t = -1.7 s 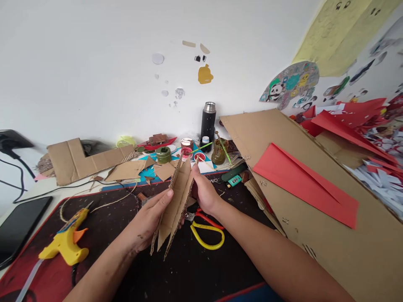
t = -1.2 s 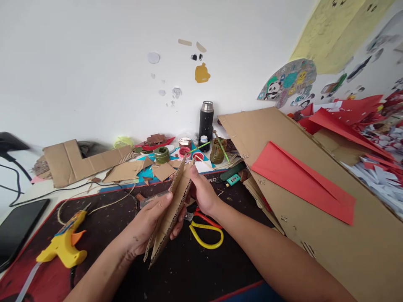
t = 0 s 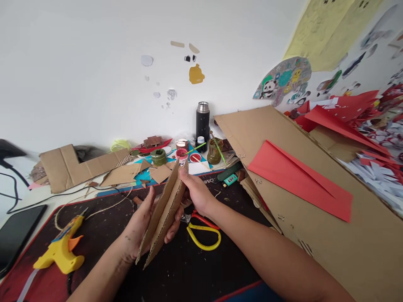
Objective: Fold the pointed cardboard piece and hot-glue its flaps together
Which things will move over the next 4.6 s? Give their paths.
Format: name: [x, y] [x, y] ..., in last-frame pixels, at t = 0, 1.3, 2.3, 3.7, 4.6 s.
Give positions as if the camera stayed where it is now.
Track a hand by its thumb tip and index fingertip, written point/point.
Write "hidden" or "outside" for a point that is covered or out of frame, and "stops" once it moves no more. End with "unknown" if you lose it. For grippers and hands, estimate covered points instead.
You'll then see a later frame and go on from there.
pointed folded cardboard piece: [164, 211] [170, 206] [164, 199] [164, 198] [167, 193]
left hand: [162, 187]/[182, 216] [166, 192]/[180, 196] [178, 199]/[166, 190] [175, 196]/[171, 195] [174, 198]/[170, 194]
right hand: [181, 166]/[177, 186] [175, 173]/[166, 187] [170, 178]/[171, 195] [170, 179]/[169, 189] [173, 176]/[172, 191]

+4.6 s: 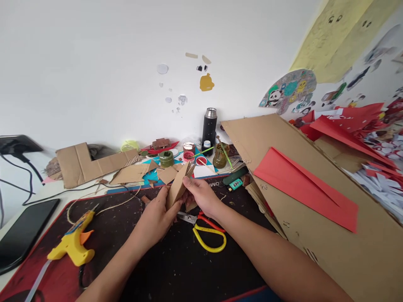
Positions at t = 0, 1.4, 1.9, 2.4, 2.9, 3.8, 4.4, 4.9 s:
pointed folded cardboard piece: [176, 193] [178, 210] [172, 209] [174, 208] [177, 202] [173, 199] [173, 200] [168, 209]
left hand: [183, 198]/[178, 194] [182, 197]/[180, 187] [174, 193]/[173, 189] [173, 187]/[179, 185] [175, 193]/[179, 182] [176, 194]/[176, 189] [174, 190]/[177, 188] [163, 187]/[170, 192]
right hand: [183, 176]/[180, 191] [178, 181]/[174, 188] [173, 186]/[176, 196] [175, 183]/[178, 193] [180, 177]/[175, 190] [171, 192]/[171, 197] [173, 189]/[169, 196] [171, 196]/[169, 203]

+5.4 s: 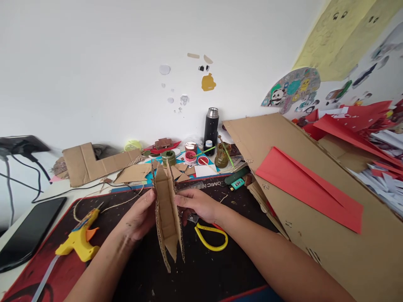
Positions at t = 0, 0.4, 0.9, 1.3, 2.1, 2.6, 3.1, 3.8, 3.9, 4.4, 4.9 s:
pointed folded cardboard piece: [167, 213] [156, 197] [159, 198] [155, 194] [150, 204] [150, 203] [150, 199] [153, 190] [153, 190] [148, 187] [153, 190]
left hand: [159, 189]/[174, 192] [162, 182]/[156, 183] [167, 181]/[158, 182] [159, 179]/[151, 182] [142, 173]/[143, 182] [130, 169]/[142, 177] [137, 173]/[149, 175] [174, 184]/[172, 192] [174, 184]/[172, 192] [166, 180]/[164, 191] [156, 179]/[157, 179]
right hand: [172, 197]/[171, 209] [163, 211]/[162, 216] [159, 217]/[163, 221] [157, 224]/[158, 213] [157, 228]/[163, 226] [156, 228]/[164, 223] [158, 223]/[165, 221] [161, 214]/[169, 216] [160, 216]/[169, 216] [160, 215]/[169, 219] [160, 215]/[166, 213]

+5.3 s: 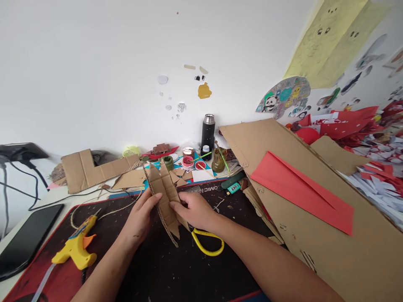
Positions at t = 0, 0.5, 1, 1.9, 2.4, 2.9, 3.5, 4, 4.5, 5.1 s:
pointed folded cardboard piece: [166, 201] [168, 206] [174, 221] [172, 224] [172, 224] [172, 225] [173, 224] [173, 224] [183, 222] [187, 218]
left hand: [164, 191]/[168, 186] [167, 197]/[166, 193] [174, 196]/[170, 185] [171, 194]/[168, 190] [172, 195]/[168, 190] [173, 199]/[168, 192] [172, 197]/[169, 195] [173, 198]/[168, 194] [169, 196]/[175, 190] [171, 194]/[176, 187]
right hand: [169, 204]/[173, 210] [170, 202]/[175, 200] [175, 196]/[174, 195] [178, 190]/[178, 190] [176, 192]/[177, 193] [176, 191]/[179, 194] [174, 191]/[180, 194] [174, 189]/[179, 194] [179, 185]/[183, 194] [174, 193]/[170, 196]

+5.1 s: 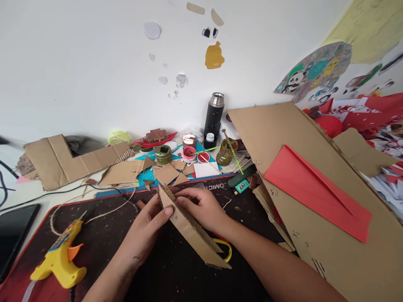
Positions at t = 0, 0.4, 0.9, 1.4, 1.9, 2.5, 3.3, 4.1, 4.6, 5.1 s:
pointed folded cardboard piece: [192, 230] [182, 225] [187, 221] [176, 229] [157, 249] [161, 249] [161, 250] [165, 250] [174, 245] [176, 247]
left hand: [172, 204]/[176, 189] [166, 197]/[169, 187] [165, 198]/[171, 188] [145, 202]/[155, 193] [159, 198]/[166, 195] [161, 203]/[170, 202] [169, 205]/[175, 208] [170, 203]/[176, 205] [169, 206]/[174, 196] [171, 208]/[175, 198]
right hand: [175, 199]/[170, 200] [182, 189]/[180, 197] [176, 201]/[178, 205] [176, 217]/[176, 219] [173, 205]/[177, 213] [174, 204]/[177, 212] [172, 209]/[179, 217] [173, 206]/[179, 213] [176, 199]/[179, 208] [175, 203]/[179, 209]

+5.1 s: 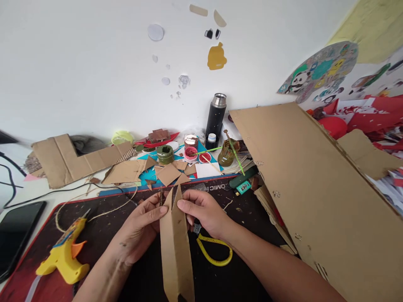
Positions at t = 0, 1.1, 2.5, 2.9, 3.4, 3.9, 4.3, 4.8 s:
pointed folded cardboard piece: [176, 246] [179, 245] [178, 246] [178, 246] [180, 245] [179, 249] [183, 237] [172, 230]
left hand: [172, 207]/[176, 197] [172, 212]/[173, 200] [172, 215]/[173, 201] [172, 214]/[173, 201] [174, 209]/[176, 195] [178, 210]/[182, 190] [175, 202]/[170, 181] [163, 197]/[165, 181]
right hand: [176, 203]/[180, 209] [175, 206]/[179, 213] [174, 207]/[178, 215] [175, 208]/[179, 215] [176, 202]/[180, 211] [174, 204]/[181, 211] [182, 190]/[187, 199] [190, 183]/[184, 194]

